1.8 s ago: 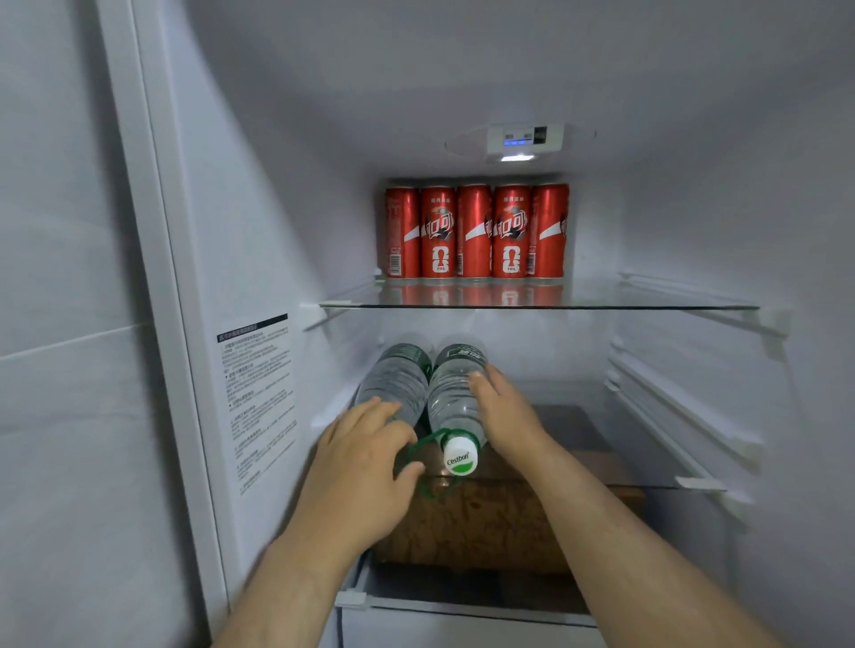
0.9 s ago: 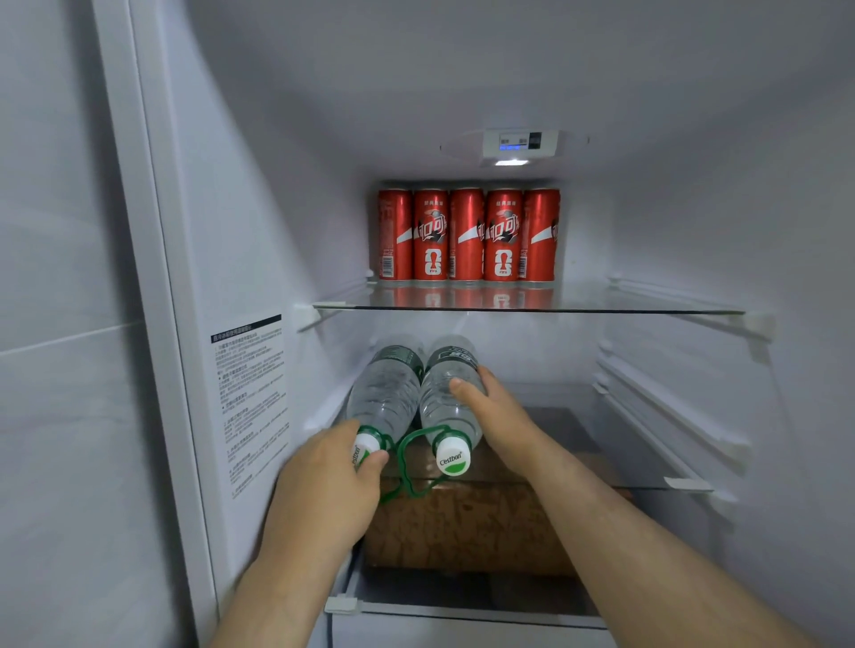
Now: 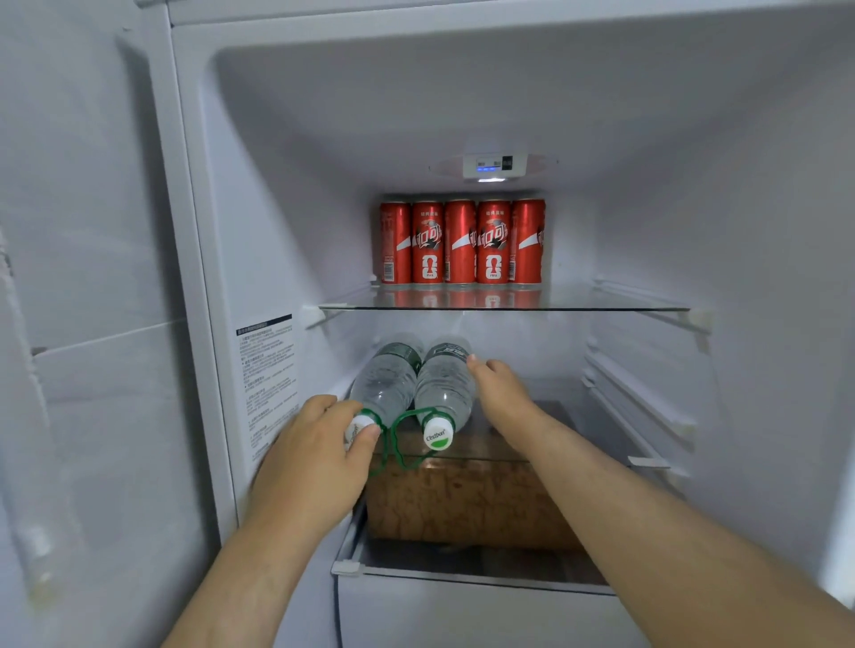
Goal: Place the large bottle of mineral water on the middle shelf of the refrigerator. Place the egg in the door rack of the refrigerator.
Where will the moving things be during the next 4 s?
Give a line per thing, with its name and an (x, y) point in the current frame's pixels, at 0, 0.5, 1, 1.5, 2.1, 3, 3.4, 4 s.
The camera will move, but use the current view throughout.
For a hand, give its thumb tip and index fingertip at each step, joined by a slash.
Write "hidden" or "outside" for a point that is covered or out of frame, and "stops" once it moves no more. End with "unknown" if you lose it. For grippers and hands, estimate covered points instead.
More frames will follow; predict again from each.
left hand: (369, 415)/(363, 392) (398, 455)/(390, 434) (444, 513)/(434, 484) outside unknown
right hand: (475, 353)/(473, 366) (487, 396)/(488, 373) (562, 533)/(547, 507) outside unknown

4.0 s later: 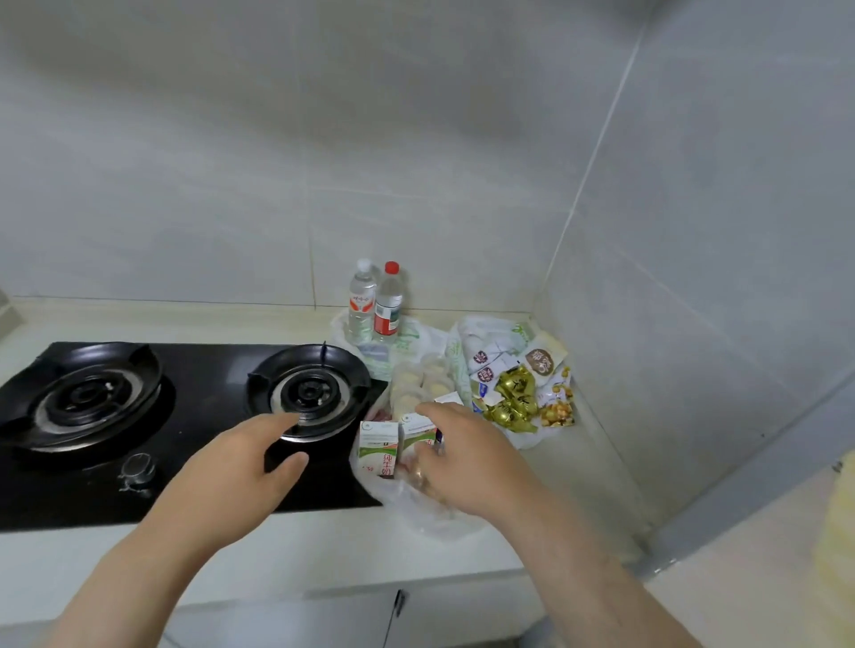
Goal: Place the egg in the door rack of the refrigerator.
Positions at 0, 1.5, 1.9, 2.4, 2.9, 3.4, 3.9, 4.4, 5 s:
clear plastic egg carton: (422, 474) (446, 478) (456, 448) (436, 370) (317, 381) (200, 406) (162, 401) (181, 389) (136, 404)
brown egg: hidden (466, 456) (476, 420) (467, 347) (343, 359) (300, 366) (249, 374) (185, 383) (134, 395)
brown egg: hidden (434, 463) (444, 431) (427, 348) (294, 356) (159, 395) (117, 391) (112, 391) (48, 412)
brown egg: hidden (443, 494) (452, 465) (421, 382) (292, 393) (180, 425) (148, 420) (138, 433) (70, 465)
left hand: (303, 447)/(301, 403) (434, 478)/(431, 498) (443, 460)/(435, 481) (440, 401)/(406, 368) (316, 404)/(301, 362) (222, 437)/(198, 380) (193, 437)/(166, 360) (161, 457)/(109, 381) (85, 496)/(42, 409)
right hand: (422, 437)/(414, 411) (458, 471)/(472, 466) (472, 453)/(487, 436) (459, 360)/(470, 357) (330, 395)/(342, 335) (239, 425)/(158, 375) (206, 414)/(130, 372) (181, 333)/(139, 286) (171, 334)/(149, 303)

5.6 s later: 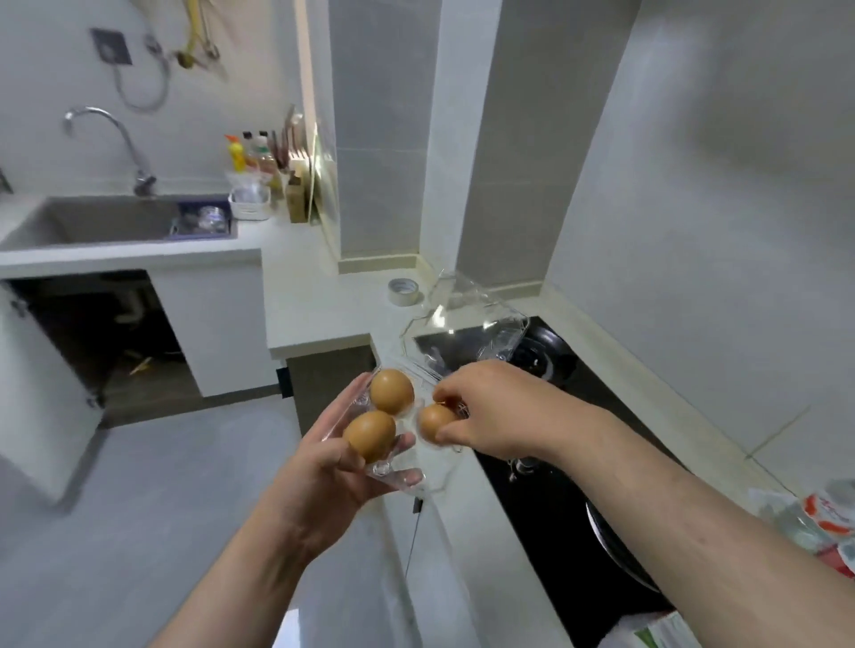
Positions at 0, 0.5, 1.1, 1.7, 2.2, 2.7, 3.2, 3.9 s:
clear plastic egg carton: (425, 390) (174, 566) hidden hidden hidden hidden hidden hidden
brown egg: (437, 422) (239, 547) hidden hidden hidden hidden hidden hidden
brown egg: (391, 391) (107, 605) hidden hidden hidden hidden hidden hidden
brown egg: (369, 436) outside hidden hidden hidden hidden hidden hidden
left hand: (369, 473)/(385, 379) outside/(99, 579) unknown
right hand: (435, 429)/(448, 416) (232, 594)/(235, 556) unknown

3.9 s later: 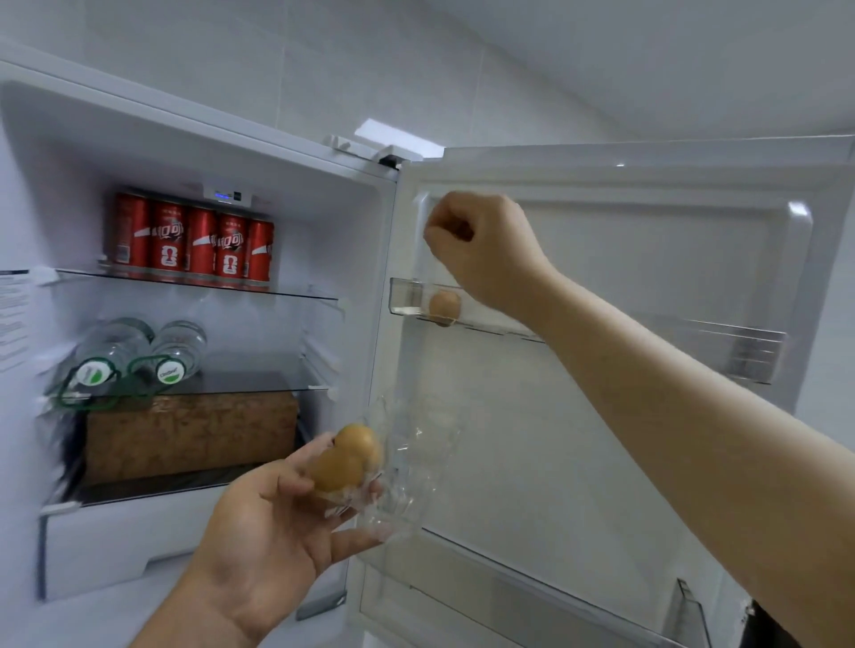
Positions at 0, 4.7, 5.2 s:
brown egg: (357, 448) (494, 314) (494, 314)
brown egg: (334, 470) (464, 309) (461, 311)
right hand: (438, 236)/(434, 251) (471, 304)/(464, 302) (498, 273)/(482, 275)

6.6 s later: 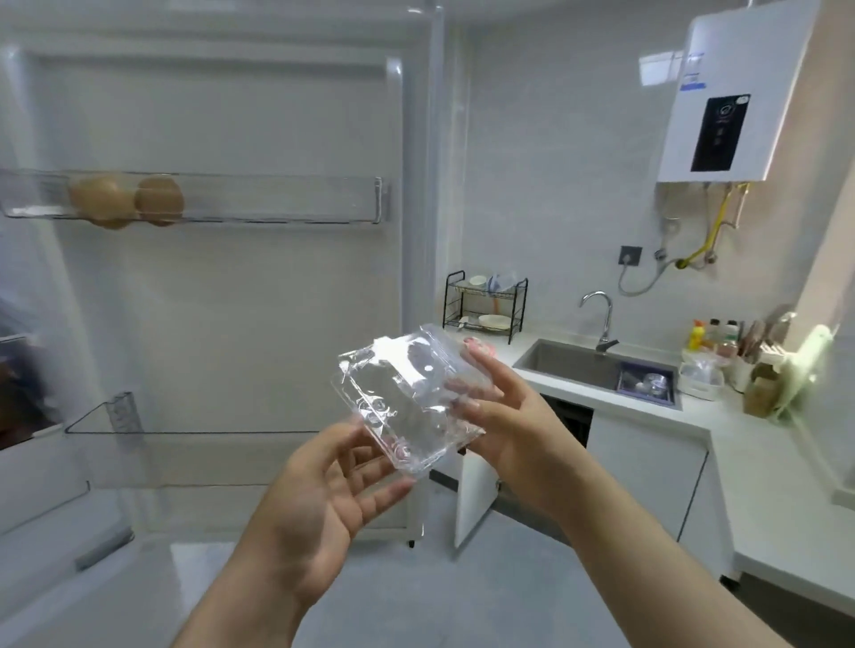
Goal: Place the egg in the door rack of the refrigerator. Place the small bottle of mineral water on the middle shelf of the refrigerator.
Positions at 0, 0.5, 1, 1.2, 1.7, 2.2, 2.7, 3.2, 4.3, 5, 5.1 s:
clear plastic egg carton: (414, 398) (740, 471) outside outside outside hidden hidden hidden hidden hidden hidden
left hand: (374, 428)/(387, 430) (724, 477)/(736, 487) outside outside outside unknown
right hand: (460, 416)/(455, 356) outside/(848, 453) outside outside outside unknown

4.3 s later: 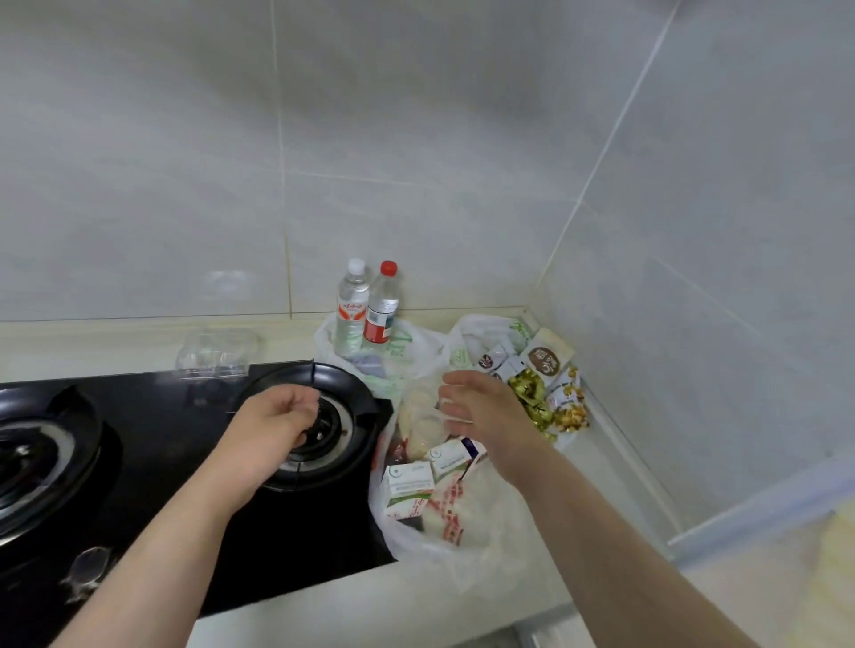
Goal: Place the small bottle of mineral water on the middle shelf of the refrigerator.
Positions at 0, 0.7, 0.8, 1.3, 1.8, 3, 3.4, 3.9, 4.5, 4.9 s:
small water bottle with white cap: (351, 307) (351, 307) (351, 307) (359, 306) (376, 296) hidden hidden hidden hidden hidden
small water bottle with red cap: (382, 305) (382, 305) (382, 305) (386, 311) (412, 294) hidden hidden hidden hidden hidden
left hand: (313, 407)/(325, 399) (393, 302)/(379, 276) (385, 292)/(360, 266) (375, 315)/(357, 279) (392, 291)/(378, 272) unknown
right hand: (446, 390)/(440, 382) (442, 302)/(439, 286) (420, 288)/(419, 273) (387, 313)/(385, 299) (410, 297)/(420, 271) unknown

